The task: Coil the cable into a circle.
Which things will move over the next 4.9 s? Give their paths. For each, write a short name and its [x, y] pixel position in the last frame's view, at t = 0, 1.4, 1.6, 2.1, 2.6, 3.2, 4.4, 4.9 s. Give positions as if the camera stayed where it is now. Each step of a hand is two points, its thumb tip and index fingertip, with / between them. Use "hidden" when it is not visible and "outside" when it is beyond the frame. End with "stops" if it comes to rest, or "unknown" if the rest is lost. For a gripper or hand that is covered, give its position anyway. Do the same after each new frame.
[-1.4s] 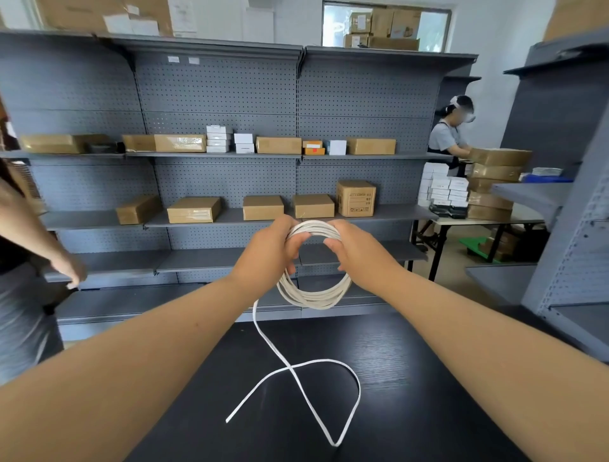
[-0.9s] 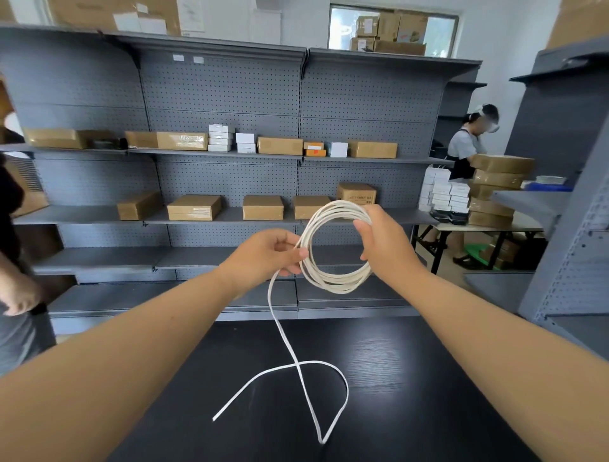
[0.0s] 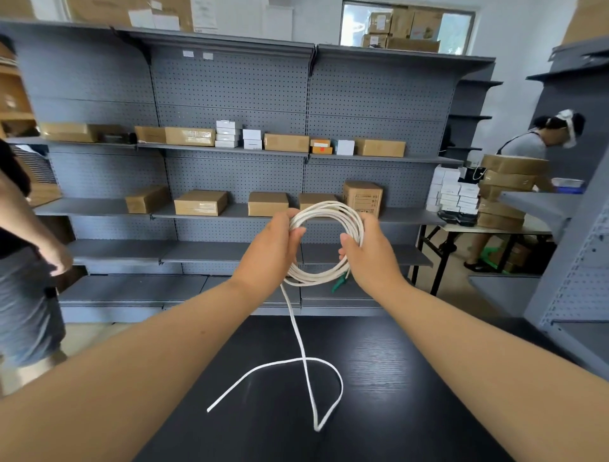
white cable with green connector: [322, 246] [312, 250] [319, 261] [326, 280] [307, 273] [302, 265] [312, 256] [292, 271]
left hand: [301, 224]/[300, 212] [289, 230]/[282, 230] [300, 235]/[292, 234] [311, 256]/[302, 257] [288, 249]/[280, 257] [276, 224]/[286, 251] [294, 227]/[290, 241] [287, 242]/[275, 244]
right hand: [344, 230]/[345, 214] [341, 222]/[335, 228] [337, 227]/[335, 217] [335, 241]/[331, 237] [327, 241]/[323, 230] [318, 228]/[316, 222] [330, 232]/[332, 209] [302, 234]/[302, 228]

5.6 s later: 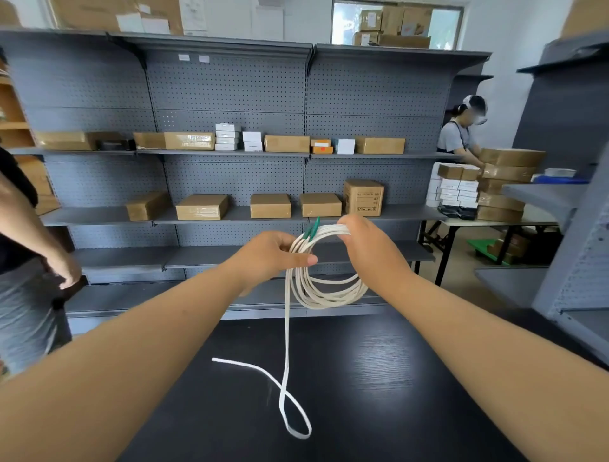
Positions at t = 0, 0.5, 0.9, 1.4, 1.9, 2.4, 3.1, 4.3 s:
white cable with green connector: [325, 268] [360, 236] [388, 231] [369, 234] [326, 252] [304, 251] [338, 256] [345, 276]
left hand: [318, 259]/[309, 263] [354, 214]/[346, 224] [377, 207]/[382, 218] [345, 214]/[350, 229] [314, 222]/[306, 234] [296, 236]/[294, 234] [332, 220]/[322, 230] [318, 243]/[331, 255]
right hand: [340, 228]/[339, 230] [388, 196]/[380, 195] [416, 190]/[408, 189] [391, 201]/[387, 205] [330, 210]/[335, 180] [314, 207]/[317, 219] [356, 225]/[354, 215] [346, 236]/[340, 237]

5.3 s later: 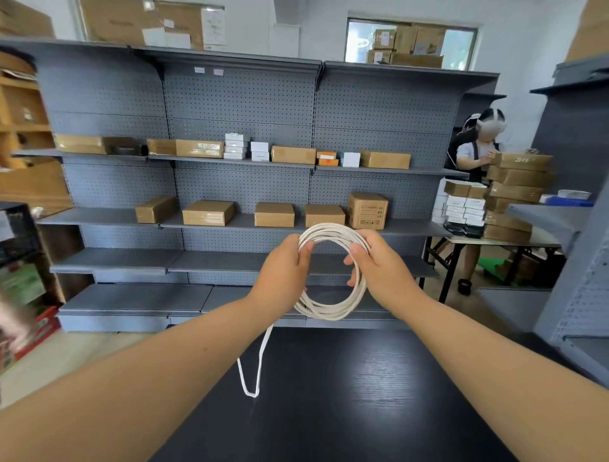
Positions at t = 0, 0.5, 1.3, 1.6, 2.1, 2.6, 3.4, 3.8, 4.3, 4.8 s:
white cable with green connector: [330, 271] [331, 286] [324, 272] [308, 281] [308, 284] [339, 279] [328, 294] [313, 289] [303, 290] [317, 302]
left hand: [312, 236]/[309, 257] [331, 248]/[318, 254] [310, 254]/[305, 265] [295, 256]/[287, 265] [301, 266]/[292, 270] [315, 258]/[306, 268] [311, 275]/[299, 277] [293, 257]/[286, 264] [280, 261]/[276, 266] [308, 267]/[298, 272]
right hand: [352, 241]/[343, 237] [344, 246]/[337, 233] [349, 237]/[341, 240] [322, 251]/[324, 233] [321, 248]/[320, 245] [362, 250]/[359, 250] [343, 260]/[336, 257] [326, 259]/[321, 246] [317, 266]/[315, 262] [328, 271]/[328, 274]

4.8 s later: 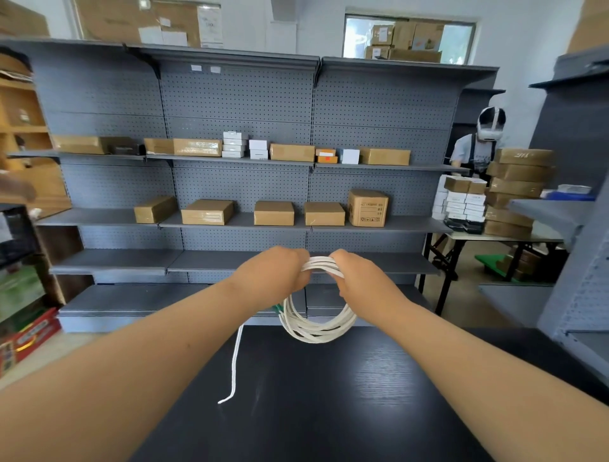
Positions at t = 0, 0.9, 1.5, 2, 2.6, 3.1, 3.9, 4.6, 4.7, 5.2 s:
white cable with green connector: [318, 300] [329, 285] [310, 281] [309, 290] [330, 284] [305, 299] [282, 280] [320, 293] [327, 293] [337, 300]
left hand: [308, 264]/[298, 269] [317, 272]/[310, 262] [293, 248]/[287, 258] [299, 258]/[289, 265] [311, 260]/[309, 268] [298, 264]/[293, 264] [271, 246]/[263, 254] [308, 269]/[295, 268] [315, 269]/[303, 271] [318, 261]/[309, 270]
right hand: [329, 268]/[329, 271] [356, 255]/[350, 264] [322, 255]/[322, 251] [318, 250]/[318, 249] [350, 248]/[347, 249] [320, 263]/[317, 248] [303, 246]/[305, 246] [336, 254]/[340, 258] [347, 253]/[347, 255] [356, 265]/[358, 271]

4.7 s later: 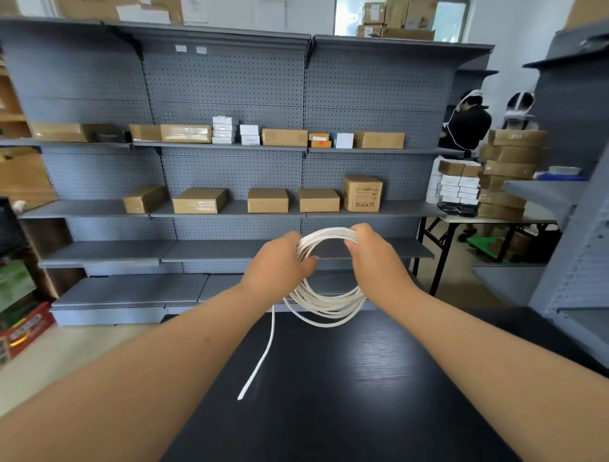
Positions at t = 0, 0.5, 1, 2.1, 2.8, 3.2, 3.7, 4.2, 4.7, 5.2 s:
white cable with green connector: [326, 277] [337, 284] [314, 281] [294, 260] [306, 274] [307, 277] [306, 269] [299, 273] [308, 262] [309, 266]
left hand: [314, 254]/[302, 256] [318, 245]/[308, 255] [306, 247]/[294, 256] [273, 223]/[270, 233] [285, 240]/[282, 248] [300, 255]/[287, 250] [278, 245]/[275, 248] [282, 238]/[281, 236] [291, 236]/[288, 241] [292, 228]/[292, 234]
right hand: [347, 236]/[347, 239] [356, 249]/[358, 254] [326, 243]/[325, 244] [307, 232]/[316, 203] [312, 243]/[314, 221] [321, 241]/[323, 245] [329, 240]/[327, 246] [310, 245]/[313, 216] [334, 227]/[332, 230] [334, 233]/[330, 237]

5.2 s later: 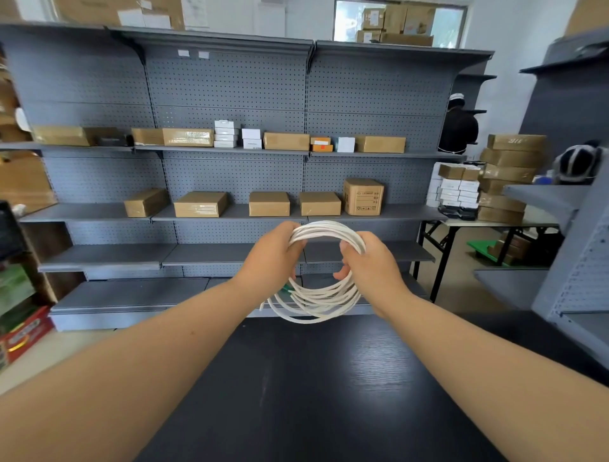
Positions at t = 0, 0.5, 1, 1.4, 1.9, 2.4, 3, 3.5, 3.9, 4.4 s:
white cable with green connector: [320, 272] [308, 265] [302, 272] [315, 256] [323, 258] [327, 262] [325, 257] [316, 247] [316, 247] [299, 263]
left hand: [303, 234]/[303, 240] [300, 222]/[296, 224] [301, 232]/[298, 237] [301, 232]/[300, 238] [307, 235]/[280, 196] [356, 298]/[312, 201] [337, 313]/[325, 220] [316, 285]/[298, 198] [306, 269]/[297, 229] [286, 265]/[280, 258]
right hand: [345, 239]/[340, 244] [328, 241]/[332, 217] [326, 237]/[324, 246] [341, 222]/[339, 230] [348, 225]/[343, 227] [344, 226]/[339, 227] [336, 219]/[331, 227] [331, 224]/[330, 230] [331, 229]/[330, 235] [299, 273]/[313, 238]

